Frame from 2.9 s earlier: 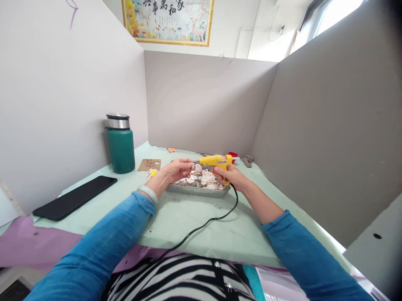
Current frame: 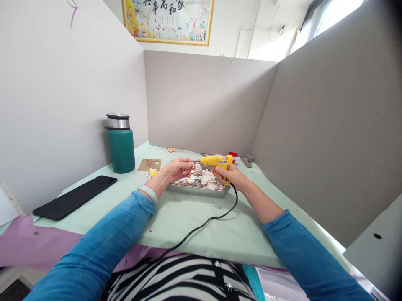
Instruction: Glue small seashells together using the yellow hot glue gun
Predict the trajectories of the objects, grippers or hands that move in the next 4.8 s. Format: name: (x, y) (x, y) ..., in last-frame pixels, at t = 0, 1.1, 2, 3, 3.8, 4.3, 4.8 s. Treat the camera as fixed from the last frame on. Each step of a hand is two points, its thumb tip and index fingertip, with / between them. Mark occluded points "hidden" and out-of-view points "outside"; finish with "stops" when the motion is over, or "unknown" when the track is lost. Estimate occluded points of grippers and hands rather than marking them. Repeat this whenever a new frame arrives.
yellow hot glue gun: (220, 161) (210, 178) (208, 181) stops
small pinkish-white seashell: (193, 162) (186, 160) (185, 160) (191, 161) stops
left hand: (194, 165)/(193, 164) (186, 159)/(185, 159) (186, 158)/(185, 158) (193, 161)/(191, 161) (196, 163)/(193, 164) stops
right hand: (215, 168)/(215, 173) (210, 184)/(214, 180) (195, 173)/(195, 175) (200, 158)/(201, 155) (197, 163)/(196, 159) stops

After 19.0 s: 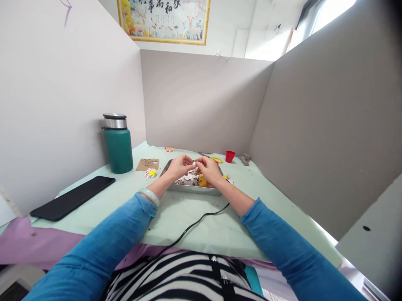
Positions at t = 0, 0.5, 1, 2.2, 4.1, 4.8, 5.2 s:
small pinkish-white seashell: (193, 163) (193, 163) (192, 163) (195, 163) hidden (230, 178) (232, 178)
small white seashell: (195, 163) (194, 163) (194, 162) (196, 163) hidden (231, 179) (233, 179)

